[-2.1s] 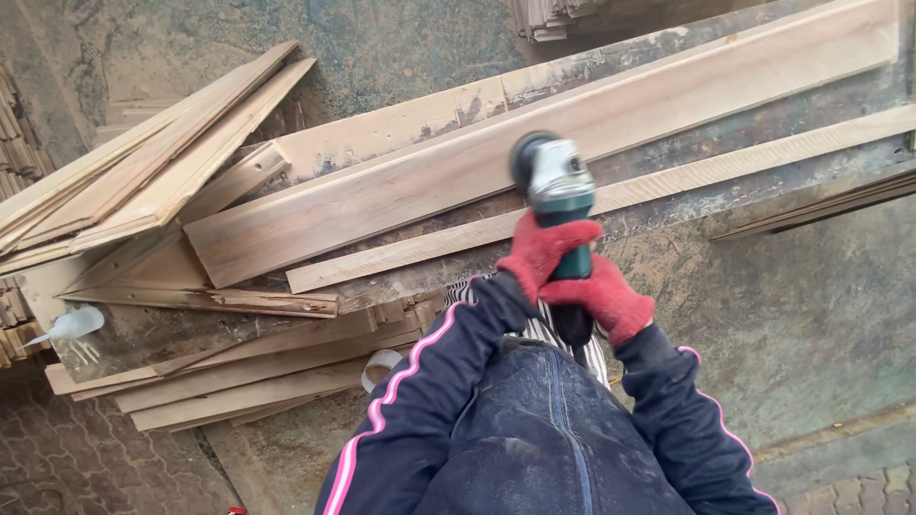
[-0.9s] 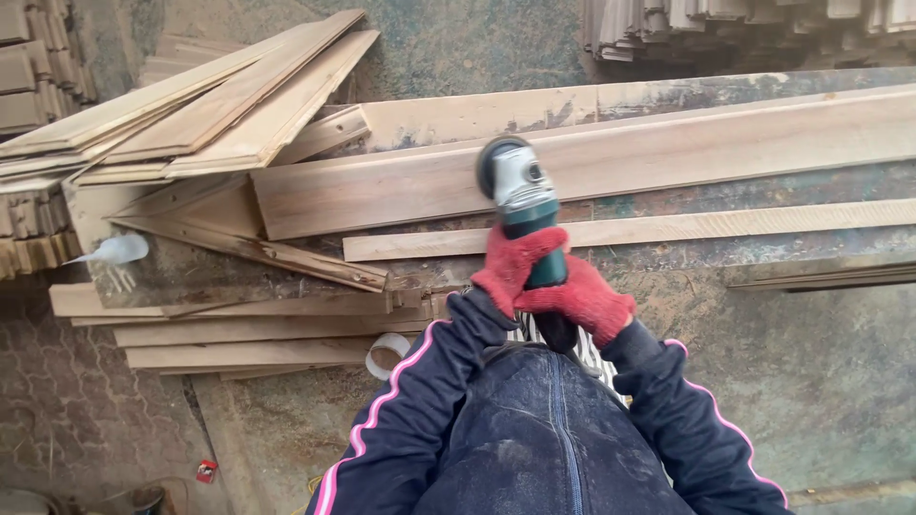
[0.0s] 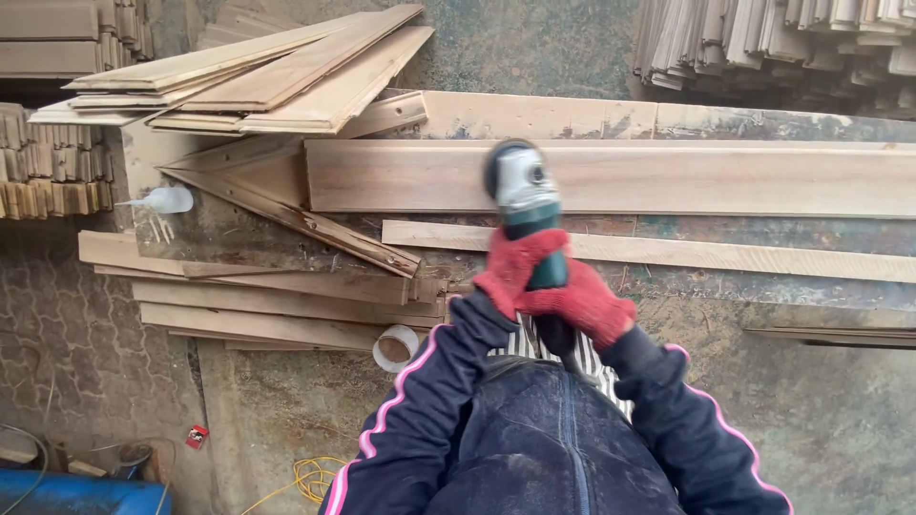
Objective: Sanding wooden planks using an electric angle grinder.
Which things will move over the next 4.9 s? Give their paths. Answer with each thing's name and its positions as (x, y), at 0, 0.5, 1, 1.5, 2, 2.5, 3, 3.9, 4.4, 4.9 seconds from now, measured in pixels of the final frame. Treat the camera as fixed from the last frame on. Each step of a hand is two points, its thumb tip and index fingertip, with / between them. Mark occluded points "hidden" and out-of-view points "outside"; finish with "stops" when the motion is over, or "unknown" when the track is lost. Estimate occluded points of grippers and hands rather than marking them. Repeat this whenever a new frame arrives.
teal and silver angle grinder: (531, 220) (463, 215) (699, 219) (407, 198) (661, 185) (484, 206) (634, 229) (729, 219) (531, 224) (470, 202)
left hand: (562, 226)/(544, 214) (495, 207)/(475, 203) (726, 250)/(702, 217) (444, 188)/(429, 189) (681, 203)/(659, 182) (510, 213)/(496, 198) (656, 256)/(629, 223) (749, 249)/(715, 218) (563, 233)/(535, 215) (509, 194)/(486, 189)
right hand: (508, 305)/(528, 280) (466, 303)/(481, 270) (638, 304)/(650, 286) (418, 279)/(436, 246) (613, 267)/(621, 241) (466, 294)/(478, 270) (583, 307)/(594, 283) (676, 296)/(679, 275) (512, 305)/(519, 277) (467, 286)/(476, 259)

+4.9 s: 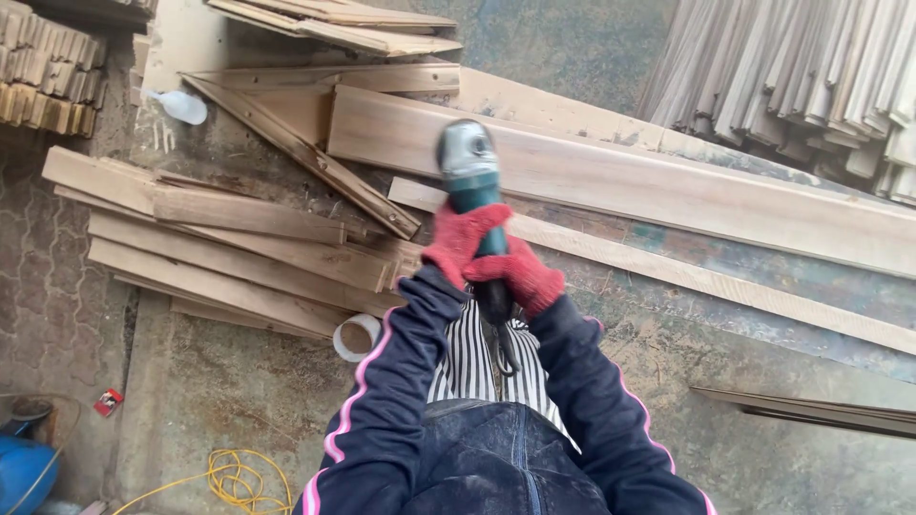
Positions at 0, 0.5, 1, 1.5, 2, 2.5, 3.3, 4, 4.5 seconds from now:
teal and silver angle grinder: (475, 197) (612, 216) (357, 165) (598, 210) (574, 220) (534, 217) (462, 201) (574, 212) (639, 250)
left hand: (510, 201)/(485, 194) (630, 235)/(613, 213) (391, 172)/(380, 175) (628, 228)/(609, 213) (597, 251)/(580, 221) (564, 236)/(539, 212) (495, 213)/(472, 194) (601, 235)/(581, 210) (651, 281)/(637, 247)
right hand: (462, 270)/(473, 249) (572, 282)/(576, 260) (359, 239)/(372, 222) (559, 285)/(562, 265) (533, 288)/(536, 267) (496, 289)/(506, 267) (438, 275)/(445, 250) (540, 283)/(541, 264) (595, 312)/(592, 293)

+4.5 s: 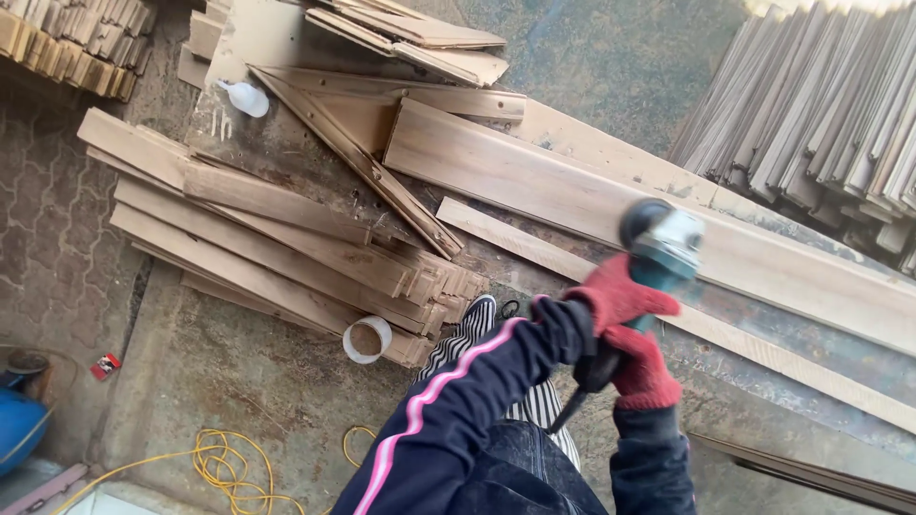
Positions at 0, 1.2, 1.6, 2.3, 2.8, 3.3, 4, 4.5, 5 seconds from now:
teal and silver angle grinder: (655, 275) (746, 337) outside outside outside outside (886, 284) (889, 285) (832, 255)
long wide pale wooden plank: (651, 229) (651, 229) (651, 229) (690, 220) (844, 20) outside (541, 173) (574, 185) (597, 183)
left hand: (667, 307)/(653, 271) (769, 386)/(739, 337) outside (740, 256)/(753, 213) (890, 74)/(909, 25) outside (497, 148)/(473, 178) (502, 192)/(498, 165) (552, 145)/(532, 103)
right hand: (608, 333)/(605, 314) (672, 377)/(681, 361) outside outside outside outside (794, 328)/(812, 298) (794, 341)/(789, 305) (762, 311)/(748, 272)

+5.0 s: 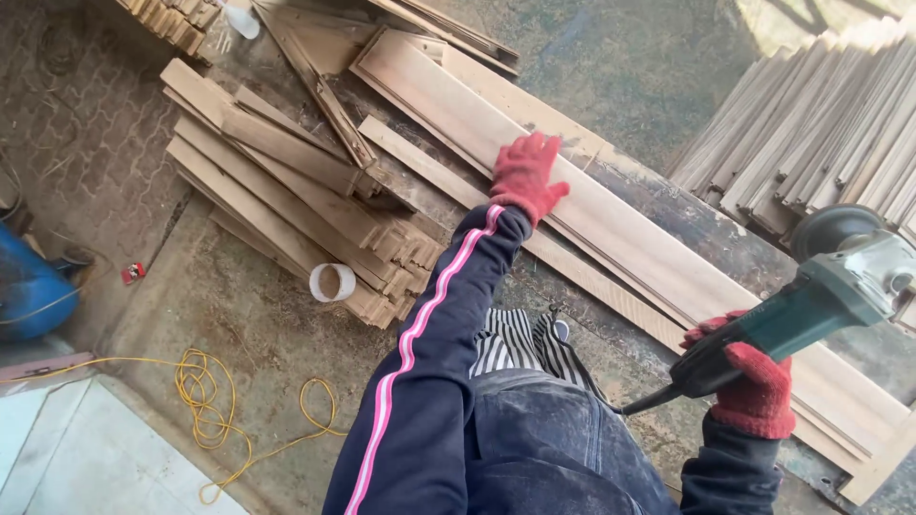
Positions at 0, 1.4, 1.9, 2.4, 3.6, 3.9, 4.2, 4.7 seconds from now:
teal and silver angle grinder: (809, 305) (729, 330) (711, 324) (613, 274) (543, 249) (499, 235) (462, 220) (459, 210)
long wide pale wooden plank: (601, 229) (589, 276) (604, 289) (644, 275) stops
left hand: (555, 188)/(540, 152) (417, 143)/(393, 135) (403, 156)/(384, 141) (553, 253)/(559, 245) (570, 258)/(563, 253) (527, 243)/(521, 239) (480, 237)/(488, 233) (489, 226)/(488, 221)
right hand: (735, 356)/(729, 318) (660, 375)/(671, 350) (655, 379)/(664, 349) (583, 342)/(584, 309) (519, 296)/(530, 283) (472, 283)/(482, 267) (432, 273)/(445, 258) (426, 266)/(443, 249)

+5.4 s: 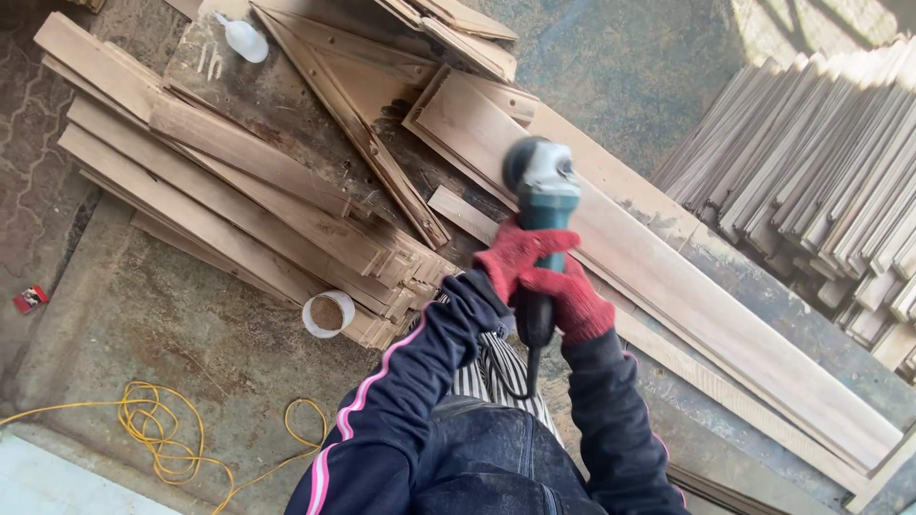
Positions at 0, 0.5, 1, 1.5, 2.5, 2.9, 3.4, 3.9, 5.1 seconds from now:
teal and silver angle grinder: (544, 222) (614, 250) (578, 221) (674, 303) (542, 209) (477, 178) (435, 170) (425, 170) (578, 225)
left hand: (575, 237)/(558, 225) (636, 267)/(619, 251) (600, 244)/(585, 233) (684, 327)/(667, 302) (568, 222)/(550, 214) (503, 196)/(492, 187) (451, 178)/(455, 170) (457, 185)/(449, 173) (599, 240)/(584, 225)
right hand: (510, 281)/(519, 260) (574, 302)/(584, 279) (554, 281)/(565, 260) (621, 341)/(631, 324) (506, 271)/(517, 244) (441, 249)/(452, 223) (404, 237)/(422, 217) (397, 245)/(414, 221) (536, 280)/(546, 256)

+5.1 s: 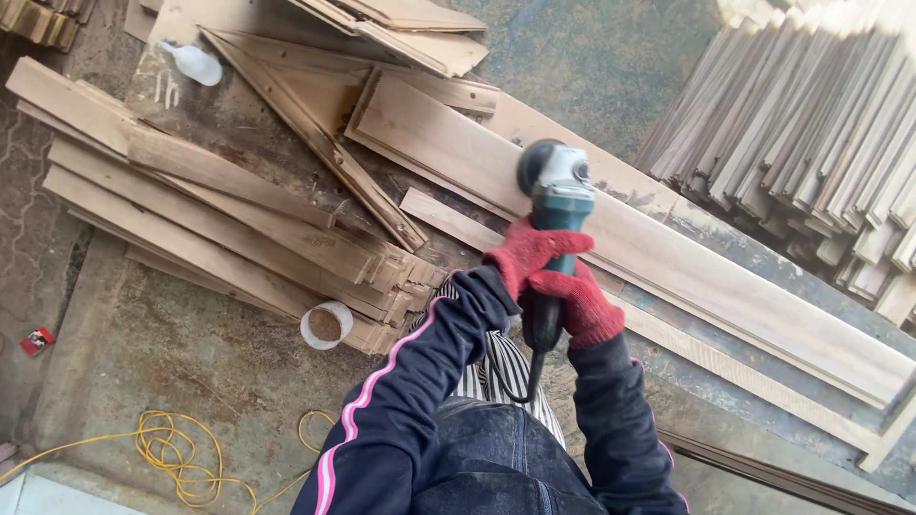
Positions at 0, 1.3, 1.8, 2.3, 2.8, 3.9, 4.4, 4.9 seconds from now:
teal and silver angle grinder: (557, 225) (575, 231) (502, 195) (560, 223) (494, 190) (567, 233) (531, 232) (504, 221)
left hand: (580, 237)/(565, 223) (597, 246)/(578, 232) (530, 209)/(514, 200) (583, 236)/(566, 222) (525, 204)/(506, 200) (587, 244)/(569, 229) (562, 252)/(546, 238) (535, 240)/(518, 222)
right hand: (519, 285)/(528, 260) (538, 290)/(549, 264) (473, 261)/(480, 237) (520, 278)/(528, 256) (471, 257)/(479, 234) (530, 289)/(538, 266) (502, 300)/(513, 276) (477, 283)/(488, 262)

